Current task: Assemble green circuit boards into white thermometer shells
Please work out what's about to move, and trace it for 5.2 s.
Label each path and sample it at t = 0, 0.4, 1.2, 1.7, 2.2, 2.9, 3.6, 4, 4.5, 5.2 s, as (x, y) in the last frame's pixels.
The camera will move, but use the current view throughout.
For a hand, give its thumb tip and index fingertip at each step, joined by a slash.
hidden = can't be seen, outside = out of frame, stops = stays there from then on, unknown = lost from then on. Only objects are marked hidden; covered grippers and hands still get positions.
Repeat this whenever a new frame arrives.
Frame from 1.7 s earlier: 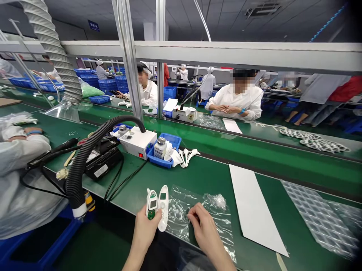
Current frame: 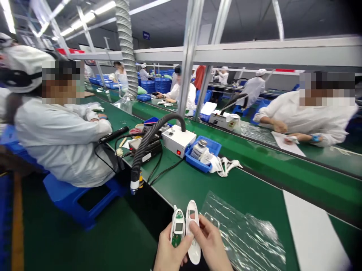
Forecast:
white thermometer body with green circuit board: (178, 227) (113, 222) (120, 219) (131, 219) (139, 232) (146, 237) (170, 240) (225, 267) outside (316, 253)
white thermometer front cover with buttons: (193, 232) (126, 212) (130, 212) (155, 219) (163, 237) (170, 239) (176, 241) outside outside (326, 263)
left hand: (192, 231)/(188, 230) (109, 209)/(123, 213) (115, 207)/(127, 214) (127, 204)/(140, 210) (135, 214)/(147, 217) (142, 220)/(152, 219) (178, 233)/(178, 222) outside/(231, 270) outside (340, 258)/(324, 263)
right hand: (191, 222)/(189, 222) (131, 193)/(124, 212) (131, 198)/(126, 213) (162, 204)/(149, 217) (172, 222)/(158, 231) unknown

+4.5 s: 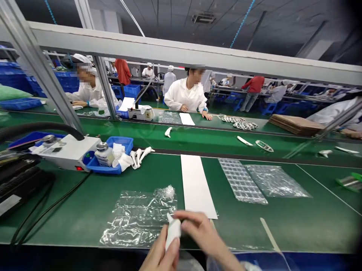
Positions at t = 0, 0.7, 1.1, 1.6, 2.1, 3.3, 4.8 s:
white thermometer body with green circuit board: (171, 233) (183, 194) (181, 199) (166, 214) (164, 217) (159, 221) (174, 136)
white thermometer front cover with buttons: (176, 233) (186, 197) (185, 203) (167, 217) (165, 220) (160, 223) (174, 134)
left hand: (172, 235)/(171, 226) (190, 188)/(190, 195) (183, 185)/(190, 196) (157, 198)/(173, 213) (154, 201)/(169, 216) (153, 201)/(164, 223) (114, 193)/(116, 192)
right hand: (180, 219)/(174, 215) (202, 185)/(202, 189) (203, 182)/(203, 186) (170, 200)/(166, 205) (166, 201)/(162, 207) (151, 203)/(154, 208) (201, 162)/(199, 163)

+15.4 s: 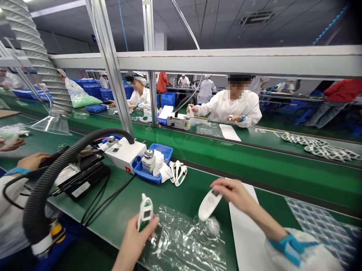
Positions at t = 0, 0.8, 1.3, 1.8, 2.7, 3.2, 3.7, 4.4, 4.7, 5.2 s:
white thermometer body with green circuit board: (145, 213) outside outside outside hidden hidden outside outside outside outside
white thermometer front cover with buttons: (210, 204) outside outside outside hidden hidden outside outside outside outside
left hand: (160, 216)/(157, 221) outside outside outside unknown
right hand: (214, 185)/(212, 187) (165, 241)/(166, 250) (156, 255)/(157, 269) (151, 257)/(151, 270) unknown

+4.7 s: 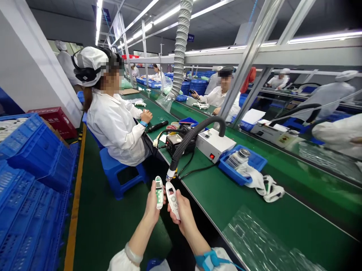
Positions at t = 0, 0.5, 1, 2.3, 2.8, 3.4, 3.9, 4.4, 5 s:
white thermometer body with green circuit board: (159, 193) (173, 221) (188, 228) (240, 265) outside outside outside outside outside
white thermometer front cover with buttons: (173, 201) (212, 245) (221, 258) outside outside outside outside outside outside
left hand: (157, 180)/(165, 186) (173, 206)/(181, 213) (185, 211)/(195, 217) (254, 263)/(247, 249) outside/(271, 264) unknown
right hand: (176, 188)/(167, 195) (220, 234)/(202, 232) (231, 252)/(210, 242) outside/(237, 255) outside/(259, 268) outside outside outside outside

